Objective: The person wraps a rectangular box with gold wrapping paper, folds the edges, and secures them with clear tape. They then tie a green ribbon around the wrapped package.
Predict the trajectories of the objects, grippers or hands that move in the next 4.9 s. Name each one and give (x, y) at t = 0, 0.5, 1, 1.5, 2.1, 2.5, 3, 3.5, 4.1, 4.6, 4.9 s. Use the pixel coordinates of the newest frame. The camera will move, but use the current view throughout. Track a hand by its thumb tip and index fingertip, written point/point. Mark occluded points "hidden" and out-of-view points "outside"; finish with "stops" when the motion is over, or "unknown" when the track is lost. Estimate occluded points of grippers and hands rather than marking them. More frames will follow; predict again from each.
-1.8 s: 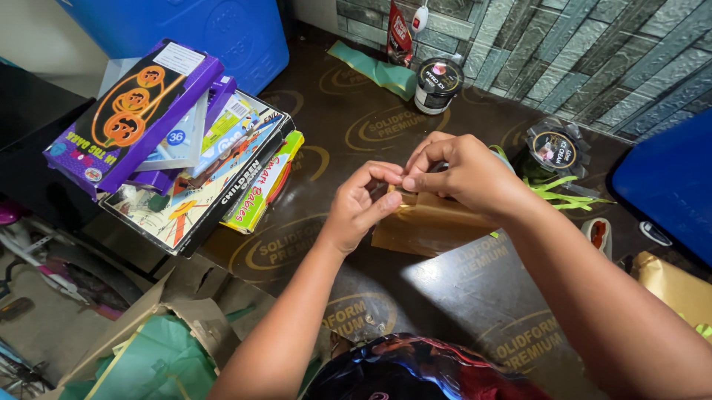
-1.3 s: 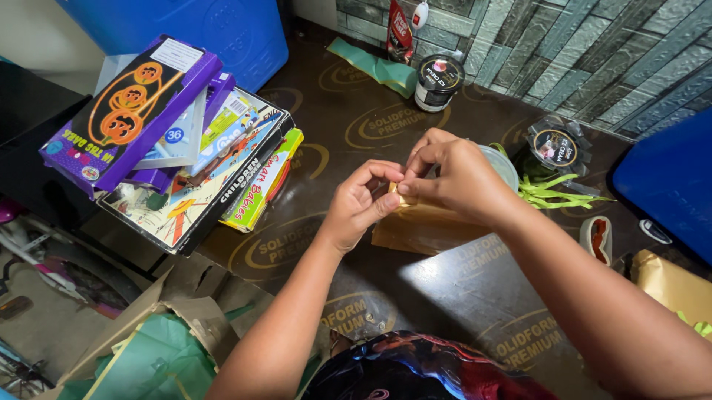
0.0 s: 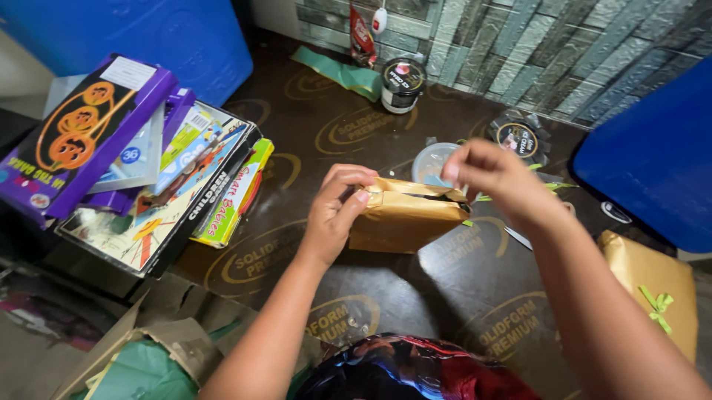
gold-wrapped rectangular box: (404, 216) (408, 215) (393, 213) (395, 242) (418, 263) (427, 266) (421, 268) (431, 269) stops
short green ribbon strip: hidden hidden hidden hidden (458, 218) (458, 218) (458, 218) (458, 218) (458, 222) (453, 248) (450, 268)
left hand: (366, 195)/(372, 184) (369, 197)/(375, 194) (356, 199)/(350, 169) (343, 227)/(362, 254) (361, 222)/(363, 227) (386, 232)/(371, 223) (472, 288)/(485, 258) (429, 244)/(439, 228) (436, 245)/(440, 238) (473, 258)/(480, 244) (420, 262)/(416, 259)
right hand: (451, 171)/(451, 173) (458, 206)/(452, 196) (406, 232)/(403, 180) (413, 257)/(396, 222) (486, 288)/(482, 276) (509, 296)/(504, 275) (508, 246)/(507, 238) (488, 222)/(482, 209) (471, 225)/(476, 225) (484, 260)/(487, 256) (473, 276)/(476, 274)

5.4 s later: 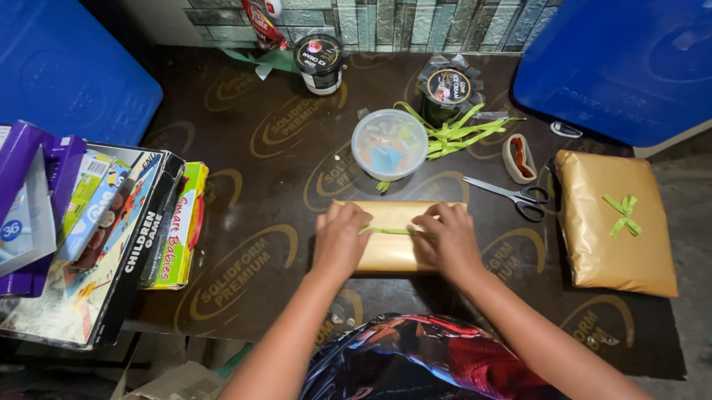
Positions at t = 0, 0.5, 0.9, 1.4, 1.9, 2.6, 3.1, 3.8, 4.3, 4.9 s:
short green ribbon strip: (389, 231) (393, 233) (435, 207) outside outside outside outside outside (563, 248) (471, 222)
left hand: (369, 234)/(370, 220) (378, 232)/(377, 233) (413, 205)/(419, 205) outside/(711, 292) outside outside outside (690, 275)/(683, 270) (526, 229)/(520, 227) (443, 198)/(438, 199)
right hand: (415, 235)/(416, 224) (412, 232)/(415, 227) (446, 216)/(447, 216) (707, 324)/(701, 316) outside outside outside outside (552, 236)/(547, 229) (477, 220)/(459, 203)

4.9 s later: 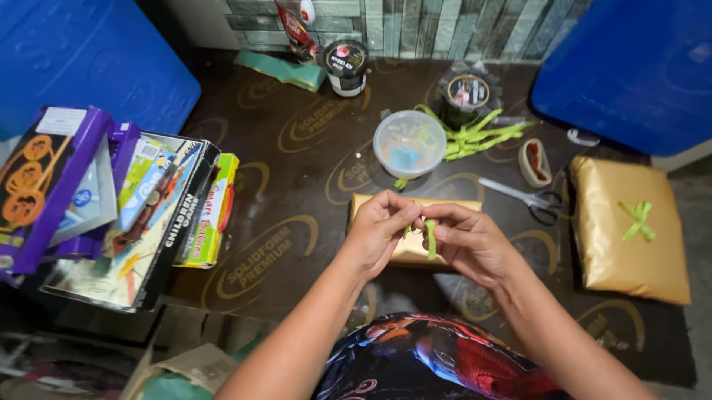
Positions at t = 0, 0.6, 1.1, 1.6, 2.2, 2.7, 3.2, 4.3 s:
short green ribbon strip: (427, 228) (420, 225) (417, 236) (427, 231) (429, 229) (424, 227) (420, 228) (414, 235)
left hand: (412, 208)/(409, 208) (400, 207)/(396, 206) (415, 227)/(409, 222) (423, 230)/(425, 226) (432, 233)/(436, 226) (417, 222)/(421, 220) (417, 225)/(414, 224) (415, 236)/(402, 231)
right hand: (438, 231)/(425, 213) (430, 231)/(421, 218) (429, 231)/(428, 223) (441, 230)/(438, 225) (437, 225)/(445, 219) (436, 223)/(432, 216) (429, 228)/(429, 227) (423, 237)/(421, 231)

